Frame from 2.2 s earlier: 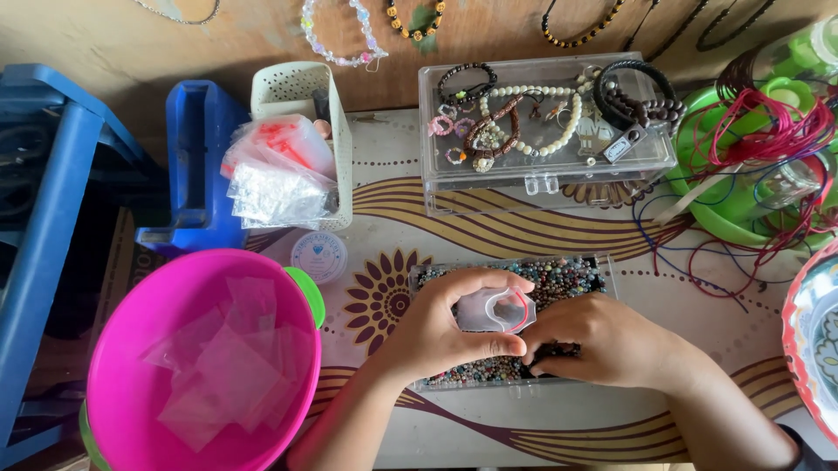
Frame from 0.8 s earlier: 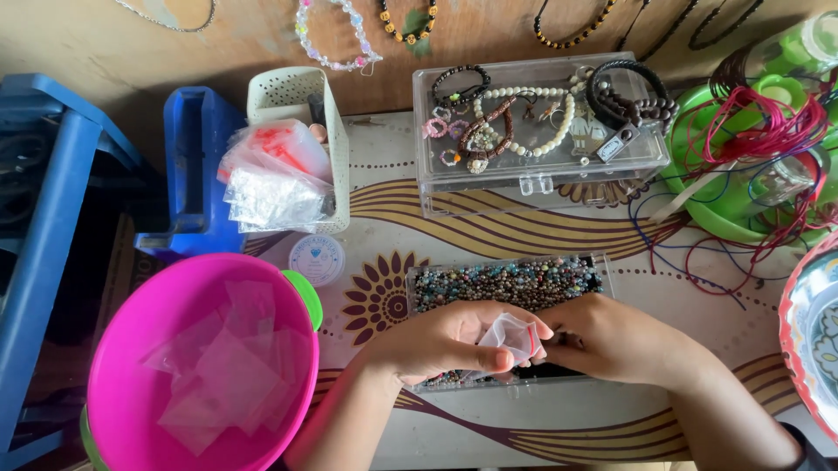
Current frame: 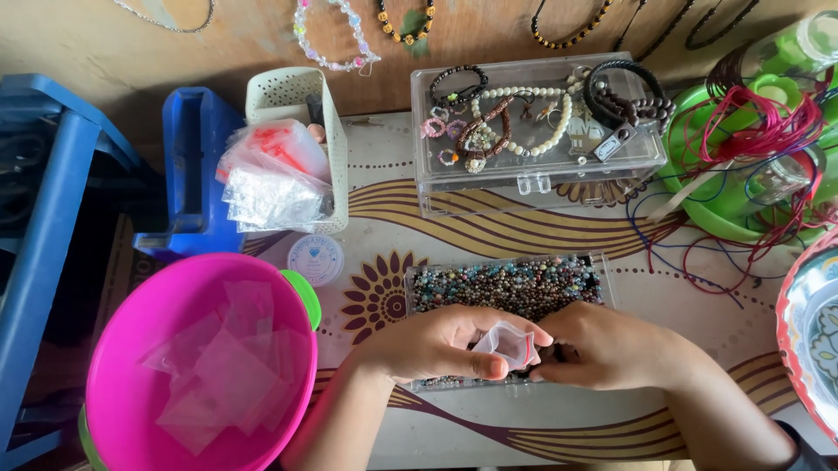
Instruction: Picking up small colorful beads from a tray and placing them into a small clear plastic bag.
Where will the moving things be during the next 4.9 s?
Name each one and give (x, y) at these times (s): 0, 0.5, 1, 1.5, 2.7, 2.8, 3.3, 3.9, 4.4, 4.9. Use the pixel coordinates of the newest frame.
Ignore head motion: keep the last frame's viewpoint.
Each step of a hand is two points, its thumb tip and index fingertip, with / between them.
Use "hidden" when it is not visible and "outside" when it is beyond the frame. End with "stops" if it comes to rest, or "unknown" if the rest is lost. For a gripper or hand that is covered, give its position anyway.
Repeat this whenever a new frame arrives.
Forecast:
small clear zip bag with red seal: (507, 345) (491, 323) (467, 298) (468, 295) (496, 318) (494, 317) (506, 330) (498, 314) stops
black tweezers: (553, 353) (544, 352) (533, 348) (542, 341) (571, 344) (578, 346) (588, 326) (583, 351) (599, 355) (607, 349)
left hand: (507, 369)/(546, 343) (490, 344)/(529, 316) (460, 291)/(501, 259) (453, 281)/(499, 262) (477, 351)/(532, 301) (481, 356)/(531, 304) (515, 360)/(545, 305) (504, 353)/(523, 292) (508, 366)/(529, 306) (512, 362)/(528, 297)
right hand: (529, 376)/(546, 371) (523, 377)/(512, 368) (511, 362)/(500, 358) (521, 355)/(510, 347) (543, 367)/(542, 360) (547, 377)/(550, 365) (567, 349)/(576, 326) (550, 379)/(544, 366) (572, 390)/(558, 371) (584, 374)/(570, 357)

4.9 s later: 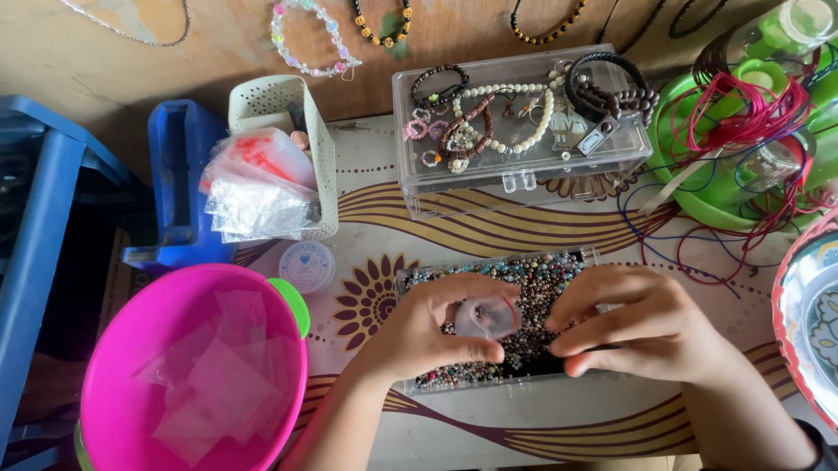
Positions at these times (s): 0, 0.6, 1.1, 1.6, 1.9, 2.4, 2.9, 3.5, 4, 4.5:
small clear zip bag with red seal: (487, 318) (481, 302) (491, 329) (476, 296) (479, 299) (482, 308) (476, 298) (479, 303) (484, 312) (480, 305)
black tweezers: (592, 345) (566, 341) (559, 334) (565, 341) (560, 346) (601, 343) (562, 342) (561, 340) (604, 339) (572, 345)
left hand: (499, 362)/(514, 296) (496, 340)/(504, 279) (515, 374)/(531, 305) (496, 330)/(498, 271) (501, 334)/(503, 274) (508, 347)/(510, 285) (500, 328)/(498, 274) (505, 337)/(505, 278) (513, 350)/(514, 291) (507, 336)/(505, 281)
right hand: (569, 372)/(555, 355) (529, 365)/(526, 356) (571, 356)/(570, 337) (526, 360)/(527, 355) (522, 369)/(522, 359) (570, 369)/(564, 357) (527, 364)/(525, 356) (526, 365)/(523, 356) (576, 373)/(566, 360) (538, 367)/(539, 362)

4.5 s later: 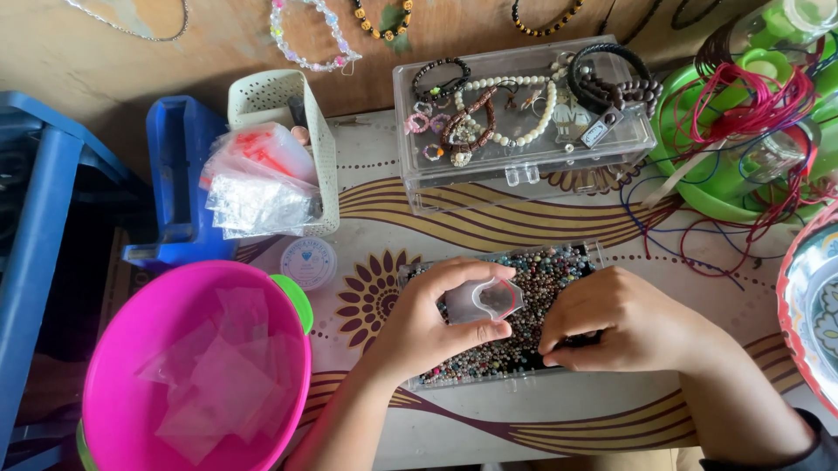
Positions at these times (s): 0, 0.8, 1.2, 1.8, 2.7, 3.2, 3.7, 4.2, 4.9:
small clear zip bag with red seal: (483, 301) (486, 303) (497, 320) (475, 294) (473, 290) (481, 300) (478, 293) (499, 310) (479, 289)
black tweezers: (576, 340) (569, 338) (581, 326) hidden hidden (569, 340) (568, 341) (565, 324) (568, 342)
left hand: (510, 331)/(508, 277) (511, 336)/(511, 279) (523, 359)/(530, 301) (470, 283)/(510, 264) (467, 285)/(508, 259) (471, 323)/(519, 266) (466, 308)/(505, 259) (493, 336)/(523, 288) (474, 315)/(502, 266)
right hand: (542, 363)/(543, 357) (536, 359)/(536, 353) (587, 345)/(579, 328) (523, 315)/(516, 325) (527, 339)/(520, 326) (538, 363)/(533, 361) (534, 358)/(533, 360) (581, 334)/(572, 332) (537, 359)/(534, 359)

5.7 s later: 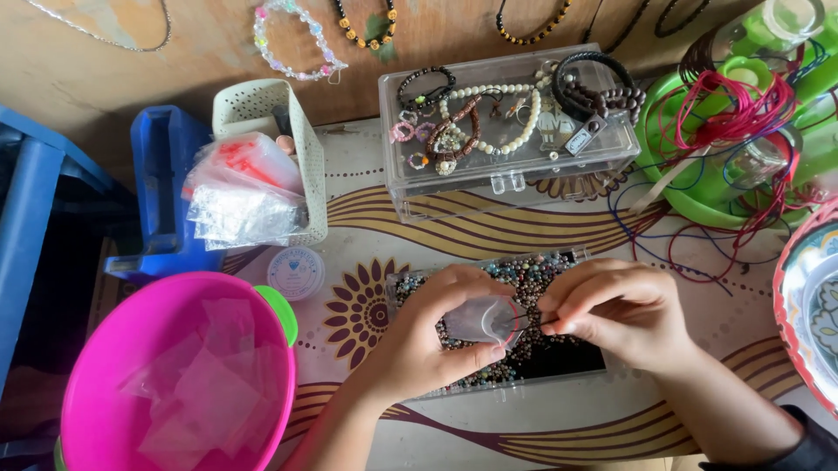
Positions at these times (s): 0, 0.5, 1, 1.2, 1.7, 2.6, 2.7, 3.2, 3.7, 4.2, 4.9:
small clear zip bag with red seal: (486, 321) (468, 294) (469, 295) (470, 296) (483, 317) (461, 288) (459, 286) (457, 284) (462, 286) (464, 289) (477, 306)
black tweezers: (550, 319) (566, 344) (565, 347) (566, 347) (549, 316) (558, 325) (559, 326) (564, 331) (562, 333) (564, 333) (572, 331)
left hand: (502, 348)/(510, 295) (482, 315)/(482, 268) (483, 316)/(484, 270) (484, 316)/(485, 272) (502, 340)/(504, 290) (476, 303)/(473, 264) (473, 300)/(472, 262) (471, 300)/(470, 257) (473, 303)/(472, 262) (477, 304)/(476, 267) (494, 329)/(492, 284)
right hand: (562, 329)/(561, 324) (531, 361)/(528, 361) (531, 366)/(527, 366) (530, 363)/(527, 366) (551, 333)/(554, 317) (479, 366)/(481, 361) (484, 356)/(485, 358) (533, 344)/(515, 348) (529, 345)/(525, 350) (535, 348)/(529, 351) (547, 351)/(539, 342)

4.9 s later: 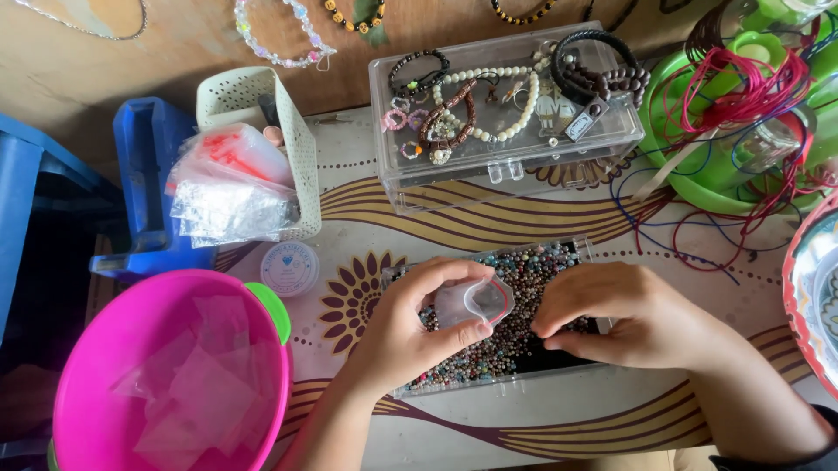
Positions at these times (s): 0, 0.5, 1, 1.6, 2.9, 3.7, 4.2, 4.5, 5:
small clear zip bag with red seal: (474, 302) (477, 305) (482, 318) (471, 303) (475, 305) (478, 311) (476, 307) (476, 307) (482, 317)
black tweezers: (574, 327) (565, 331) (572, 328) (567, 334) (563, 346) (608, 333) (570, 339) (561, 341) (569, 327)
left hand: (492, 325)/(490, 279) (494, 330)/(490, 283) (502, 342)/(495, 295) (491, 323)/(484, 281) (493, 327)/(488, 282) (496, 334)/(496, 287) (497, 325)/(491, 283) (495, 328)/(488, 281) (502, 341)/(501, 296)
right hand: (548, 348)/(538, 338) (533, 342)/(528, 347) (584, 338)/(575, 336) (535, 350)/(530, 351) (526, 357)/(524, 359) (591, 349)/(578, 346) (534, 355)/(531, 353) (525, 355)/(520, 355) (575, 337)/(566, 335)

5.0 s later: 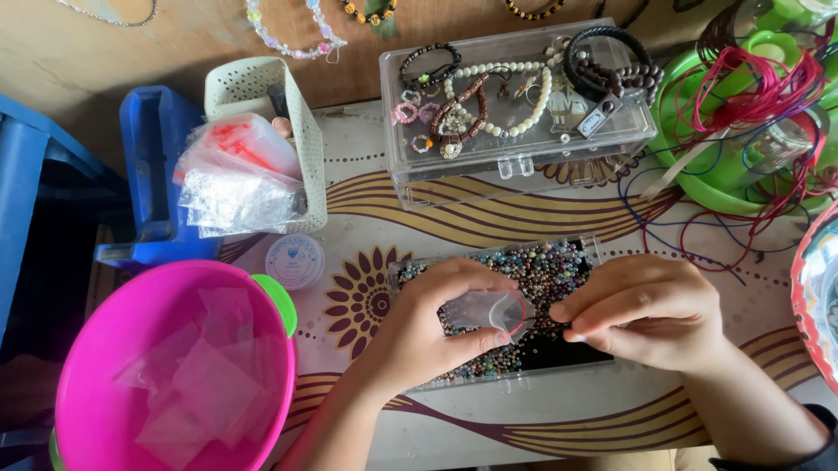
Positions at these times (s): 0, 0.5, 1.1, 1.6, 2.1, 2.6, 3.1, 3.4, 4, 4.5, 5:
black tweezers: (579, 323) (583, 328) (589, 333) (582, 330) (575, 328) (588, 320) (562, 343) (567, 335) (568, 333) (566, 333) (582, 319)
left hand: (510, 337)/(509, 292) (502, 325)/(501, 278) (506, 332)/(506, 288) (500, 318)/(502, 276) (501, 321)/(503, 279) (507, 330)/(507, 288) (502, 319)/(502, 279) (503, 322)/(502, 277) (505, 324)/(503, 280) (505, 325)/(504, 281) (509, 337)/(507, 288)
right hand: (584, 334)/(576, 331) (548, 339)/(548, 341) (604, 342)/(592, 339) (544, 338)/(545, 343) (544, 333)/(539, 338) (584, 331)/(576, 325) (526, 352)/(522, 352) (535, 348)/(529, 346) (535, 351)/(528, 349) (528, 348)/(523, 348) (590, 327)/(582, 325)

